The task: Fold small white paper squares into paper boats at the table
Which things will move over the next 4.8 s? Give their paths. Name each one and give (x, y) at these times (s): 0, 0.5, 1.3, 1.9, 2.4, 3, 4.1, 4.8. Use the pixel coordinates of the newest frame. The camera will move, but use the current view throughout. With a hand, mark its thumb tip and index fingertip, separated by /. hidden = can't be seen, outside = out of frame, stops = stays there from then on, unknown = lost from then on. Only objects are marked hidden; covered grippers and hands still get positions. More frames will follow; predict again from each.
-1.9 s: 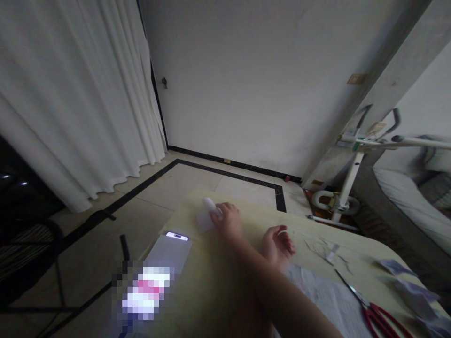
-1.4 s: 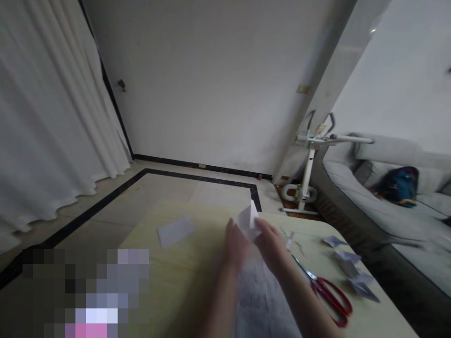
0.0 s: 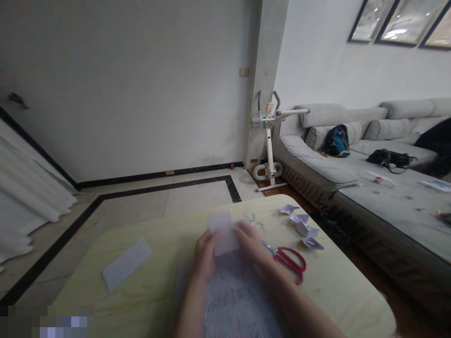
small white paper sheet: (223, 233) (221, 229) (225, 229) (229, 237) (230, 237) (226, 241) (229, 246) (230, 242)
left hand: (221, 231)/(223, 227) (217, 232)/(223, 231) (221, 231)/(222, 229) (226, 234)/(228, 231) (227, 234)/(229, 231) (222, 231)/(222, 231) (220, 232)/(225, 230) (227, 234)/(228, 239)

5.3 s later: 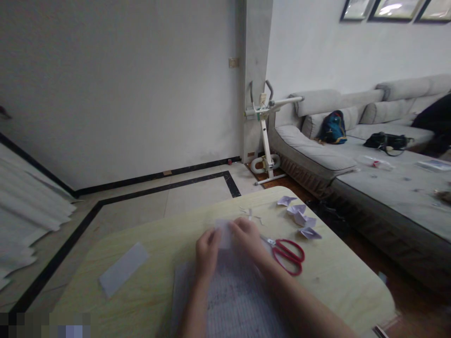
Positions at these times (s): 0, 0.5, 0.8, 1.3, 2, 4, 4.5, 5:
small white paper sheet: (224, 235) (223, 230) (220, 229) (219, 227) (217, 224) stops
right hand: (231, 224)/(232, 232) (230, 224)/(232, 235) (227, 230)/(230, 241) stops

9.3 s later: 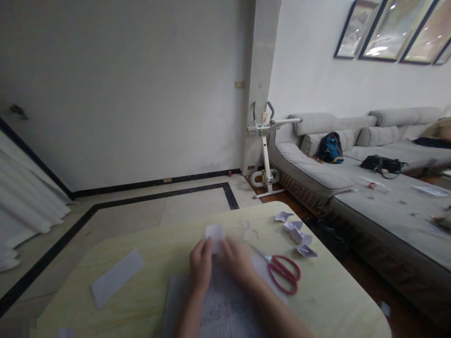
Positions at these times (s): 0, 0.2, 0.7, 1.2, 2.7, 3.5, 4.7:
small white paper sheet: (214, 238) (214, 238) (217, 238) (218, 238) (221, 244) (214, 241) (220, 244)
left hand: (211, 239)/(213, 250) (212, 239)/(213, 250) (215, 239)/(215, 250) (216, 240)/(217, 249) (217, 241)/(219, 248) (210, 239)/(212, 244) (217, 241)/(218, 234)
right hand: (221, 244)/(221, 253) (218, 247)/(220, 253) (225, 239)/(226, 249) (226, 239)/(227, 249) (231, 236)/(232, 243) (223, 243)/(224, 242) (227, 237)/(224, 236)

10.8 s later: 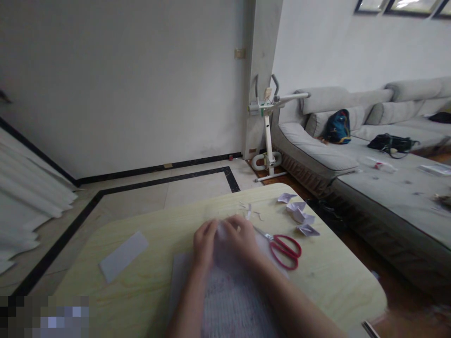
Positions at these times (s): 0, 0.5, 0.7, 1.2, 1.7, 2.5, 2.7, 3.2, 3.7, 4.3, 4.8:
left hand: (218, 222)/(221, 223) (221, 223)/(222, 225) (221, 224)/(222, 226) (223, 225)/(225, 230) (220, 224)/(223, 233) (219, 224)/(221, 231) (221, 224)/(223, 231) (221, 224)/(221, 225) (221, 223)/(222, 223) (219, 223)/(221, 225) (219, 224)/(221, 227)

